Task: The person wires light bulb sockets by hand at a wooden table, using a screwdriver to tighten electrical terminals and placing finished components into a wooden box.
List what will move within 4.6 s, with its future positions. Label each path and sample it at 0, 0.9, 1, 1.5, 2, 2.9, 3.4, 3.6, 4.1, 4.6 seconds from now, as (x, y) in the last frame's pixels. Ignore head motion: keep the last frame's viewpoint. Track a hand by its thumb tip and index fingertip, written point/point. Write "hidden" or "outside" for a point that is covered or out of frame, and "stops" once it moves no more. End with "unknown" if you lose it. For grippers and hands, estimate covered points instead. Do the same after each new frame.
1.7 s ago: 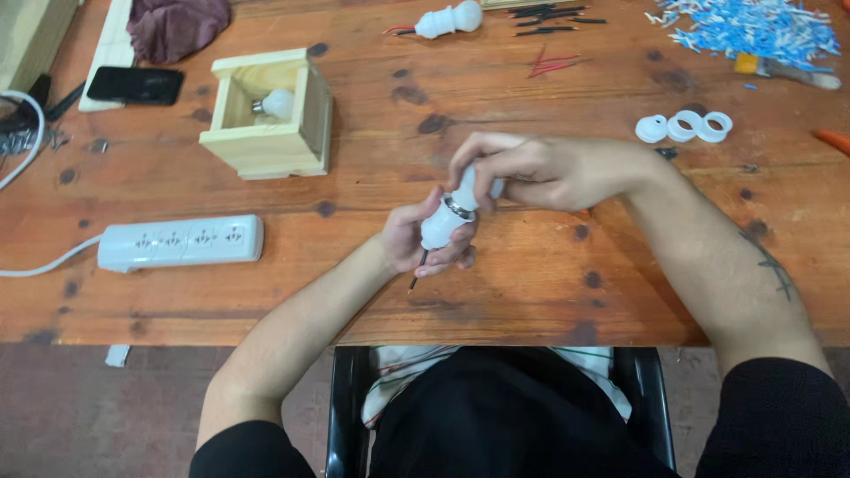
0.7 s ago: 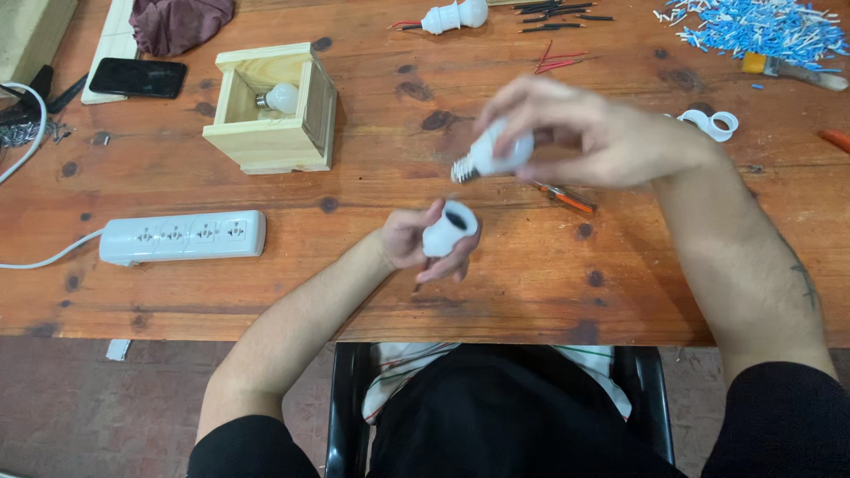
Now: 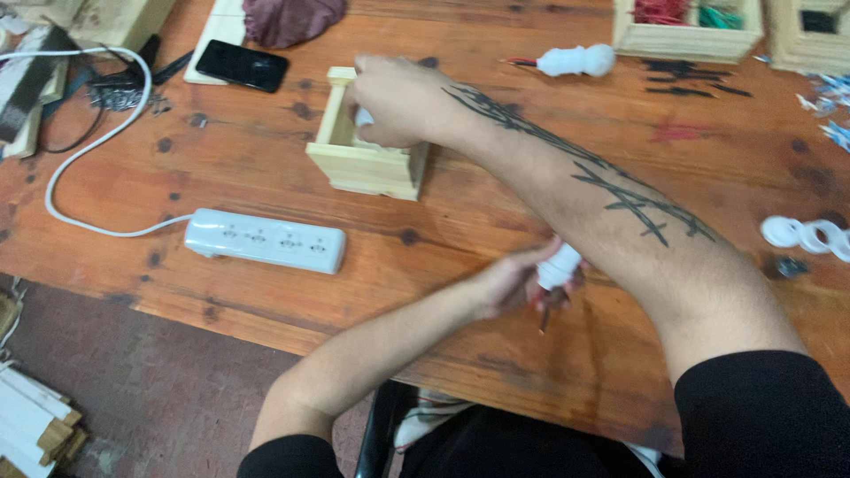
white light bulb: (364, 117) (383, 133) (386, 135) (397, 145) stops
white socket base cap: (555, 271) (561, 281) (560, 283) (565, 271) (561, 286) (554, 315) (588, 297) (600, 290) (586, 265) (568, 273)
white flanged socket ring: hidden hidden hidden (572, 250) (582, 255) (665, 303) (719, 223) (726, 223) stops
white socket sleeve ring: hidden hidden hidden hidden hidden (560, 309) (591, 287) (606, 282) (603, 272) (580, 279)
metal socket core: hidden hidden hidden hidden hidden (565, 302) (599, 275) (615, 271) (616, 276) (603, 270)
short black wire: (545, 317) (545, 324) (545, 325) (557, 315) hidden hidden (580, 342) (588, 328) hidden hidden
left hand: (557, 242)/(585, 271) (574, 254)/(590, 283) (572, 255)/(591, 284) (569, 277)/(587, 263) (571, 270)/(583, 243) (564, 331)/(576, 341) (591, 312)/(607, 273) (600, 304)/(616, 266) (582, 288)/(593, 263) (574, 282)/(573, 265)
right hand: (361, 129)/(355, 121) (391, 136)/(386, 156) (392, 133)/(367, 153) (410, 123)/(412, 126) (574, 263)/(594, 246) (659, 317)/(639, 280) (706, 233)/(731, 215) (706, 234)/(719, 207) (601, 301)/(624, 269) (584, 299)/(594, 268)

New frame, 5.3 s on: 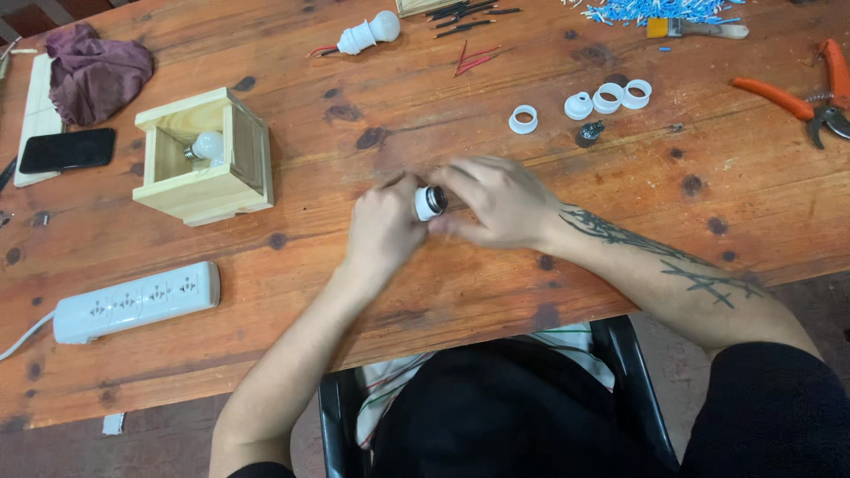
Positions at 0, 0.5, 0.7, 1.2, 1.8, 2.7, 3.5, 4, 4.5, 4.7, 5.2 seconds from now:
white socket base cap: (422, 204) (425, 223) (435, 214) (440, 239) (443, 237) (444, 242) (443, 247) stops
white socket sleeve ring: (426, 203) (429, 223) (438, 213) (443, 236) (446, 235) (447, 239) (446, 244) (447, 253) (445, 245) (447, 253) (488, 105)
metal socket core: (437, 199) (445, 209) (448, 213) (452, 220) (457, 229) (461, 228) (459, 238) (458, 237) (457, 237) (454, 237) (444, 238)
left hand: (437, 225)/(421, 198) (443, 238)/(432, 225) (446, 222)/(428, 217) (469, 265)/(457, 262) (470, 258)/(459, 252) (475, 273)/(466, 268) (462, 282)/(479, 247) (467, 281)/(477, 268) (468, 276)/(476, 263) (466, 286)/(476, 272) (469, 277)/(453, 266)
right hand: (426, 232)/(431, 185) (445, 244)/(429, 234) (427, 233)/(445, 202) (458, 242)/(451, 238) (450, 252)/(448, 220) (448, 245)/(442, 224) (445, 258)/(441, 231) (455, 264)/(437, 248) (453, 257)/(444, 229) (456, 267)/(443, 248) (493, 116)/(478, 93)

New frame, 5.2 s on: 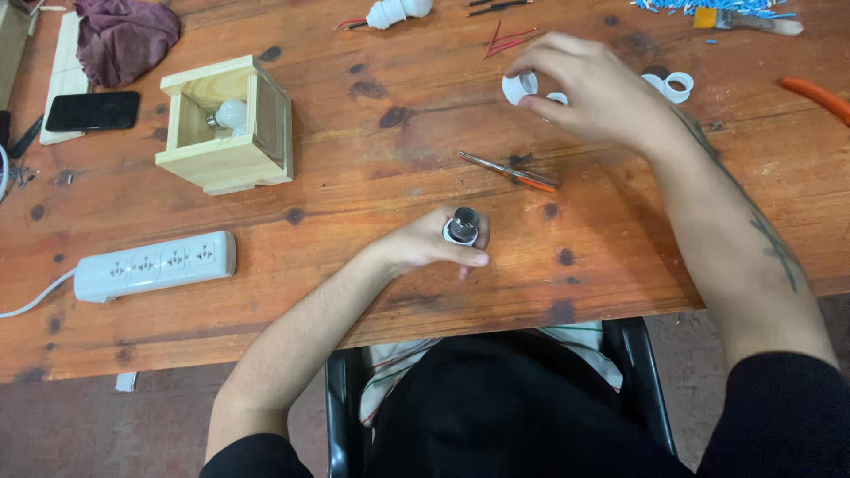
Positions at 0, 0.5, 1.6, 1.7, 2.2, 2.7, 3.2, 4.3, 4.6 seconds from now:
white socket base cap: (458, 235) (454, 227) (454, 217) (458, 215) (457, 195) (458, 179) (496, 117) stops
white socket sleeve ring: (519, 88) (528, 113) stops
metal socket core: (464, 223) (459, 216) (464, 207) (468, 193) (522, 176) (601, 87) (668, 13) (443, 152) (424, 154)
orange-handled screwdriver: (511, 173) (511, 173) (511, 173) (511, 173) (511, 173) (511, 173) (511, 173) (485, 162) (502, 168)
short red wire: hidden hidden hidden hidden (474, 194) hidden hidden (416, 125) (435, 127)
short black wire: hidden hidden hidden hidden (488, 185) hidden hidden (420, 112) (442, 118)
left hand: (486, 264)/(471, 252) (487, 251)/(474, 244) (487, 239)/(479, 225) (492, 237)/(484, 223) (498, 216)/(482, 206) (460, 186)/(456, 172) (505, 131)/(498, 115) (442, 166)/(439, 148) (417, 166)/(426, 148)
right hand: (525, 100)/(511, 74) (522, 125)/(524, 106) (470, 220)/(452, 202) (479, 201)/(462, 182) (504, 205)/(479, 164) (564, 99)/(564, 86) (641, 14)/(650, 3) (481, 169)/(493, 138) (522, 173)/(540, 173)

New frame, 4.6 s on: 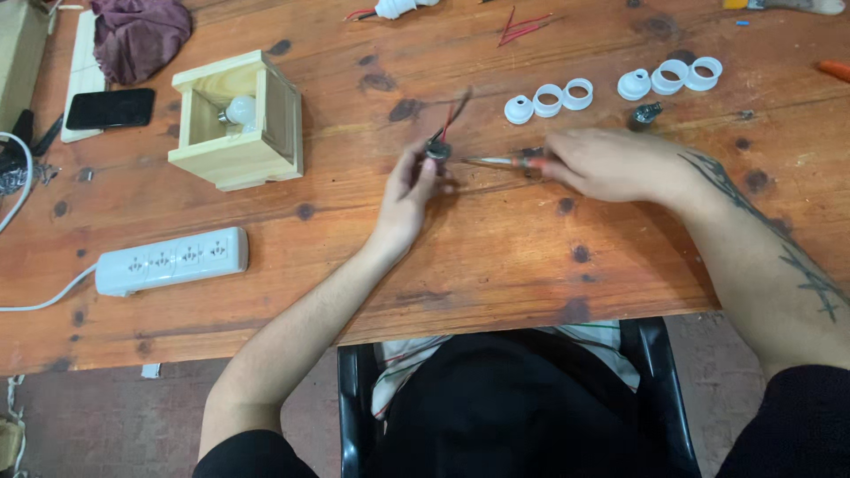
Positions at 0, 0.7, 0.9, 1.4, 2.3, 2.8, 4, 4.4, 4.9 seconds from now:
metal socket core: (437, 150) (415, 146) (422, 148) (429, 155) (432, 170) (440, 172) (436, 167) (423, 161) (438, 170)
orange-handled screwdriver: (518, 163) (489, 140) (490, 145) (497, 149) (505, 160) (496, 171) (485, 165) (496, 189) (506, 192)
short red wire: (448, 122) (407, 117) (415, 117) (428, 120) (425, 145) (439, 149) (436, 134) (422, 128) (447, 135)
short black wire: (456, 113) (416, 108) (425, 107) (436, 107) (438, 132) (454, 134) (446, 124) (427, 116) (452, 121)
left hand: (429, 163)/(439, 144) (410, 157)/(416, 130) (416, 159)/(421, 131) (421, 162)/(435, 139) (426, 184)/(439, 158) (433, 182)/(449, 160) (429, 176)/(449, 157) (419, 175)/(435, 150) (439, 179)/(443, 151)
right hand: (539, 171)/(558, 169) (515, 133)/(523, 144) (513, 137)/(521, 152) (528, 128)/(535, 171) (515, 177)/(511, 153) (509, 169)/(516, 196) (496, 175)/(504, 163) (498, 207)/(510, 185) (440, 147)/(446, 150)

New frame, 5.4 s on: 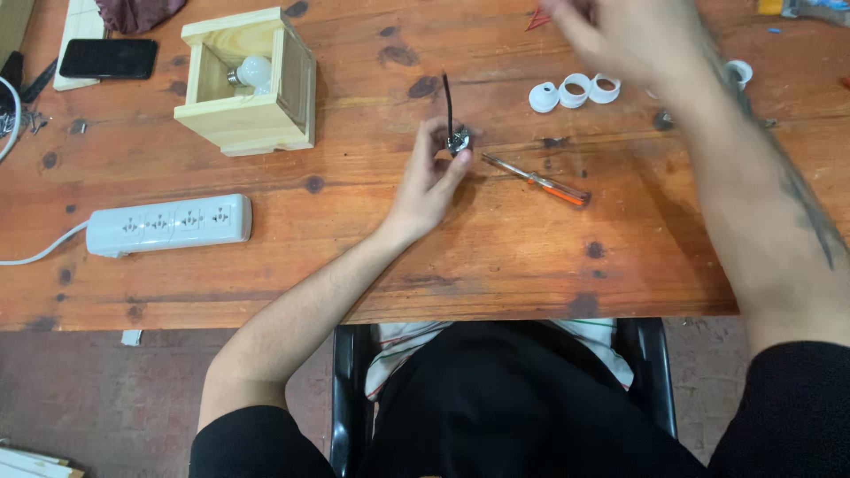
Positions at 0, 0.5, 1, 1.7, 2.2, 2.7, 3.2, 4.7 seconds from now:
metal socket core: (458, 141) (467, 146) (460, 143) (447, 138) (460, 134) (466, 157) (467, 160) (483, 167)
orange-handled screwdriver: (538, 181) (538, 181) (538, 181) (508, 159) (526, 142) (532, 157) (534, 158) hidden
short black wire: (449, 104) (450, 109) (445, 102) (421, 104) (436, 99) (448, 132) (443, 144) hidden
left hand: (468, 155)/(460, 130) (481, 162)/(470, 137) (477, 154)/(449, 149) (469, 144)/(451, 123) (470, 148)/(464, 118) (475, 170)/(471, 165) (478, 174)/(471, 157) (488, 179)/(483, 159)
right hand: (554, 5)/(563, 27) (544, 9)/(539, 5) (520, 123)/(578, 106) (520, 166)/(535, 170) (541, 144)/(547, 158) (546, 162)/(542, 163) (556, 141)/(566, 174) (483, 173)/(490, 154)

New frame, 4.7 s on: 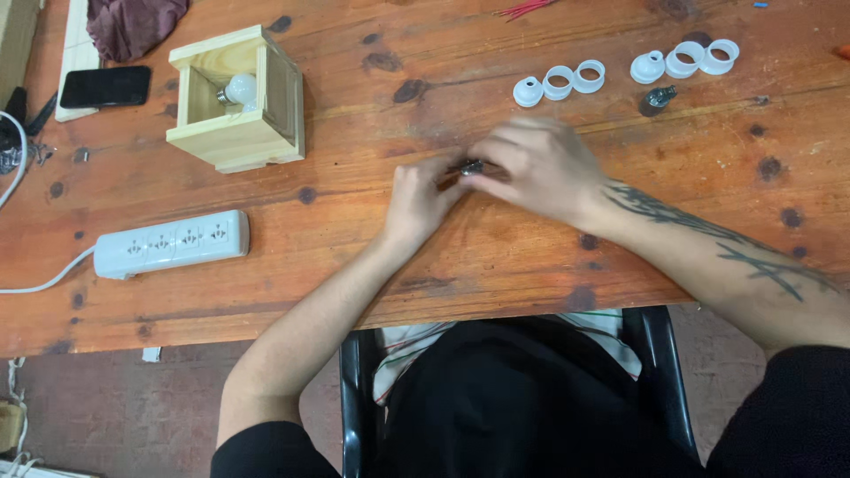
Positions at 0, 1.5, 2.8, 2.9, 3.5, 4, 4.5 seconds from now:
metal socket core: (471, 167) (537, 115) stops
light bulb in wired white socket: hidden outside outside outside outside outside (439, 50)
left hand: (478, 179)/(472, 160) (505, 149)/(516, 130) outside outside outside (405, 5)/outside (426, 80)/(415, 48)
right hand: (470, 174)/(476, 154) (523, 150)/(521, 139) outside outside outside (519, 65)/(534, 51) (516, 88)/(526, 68)

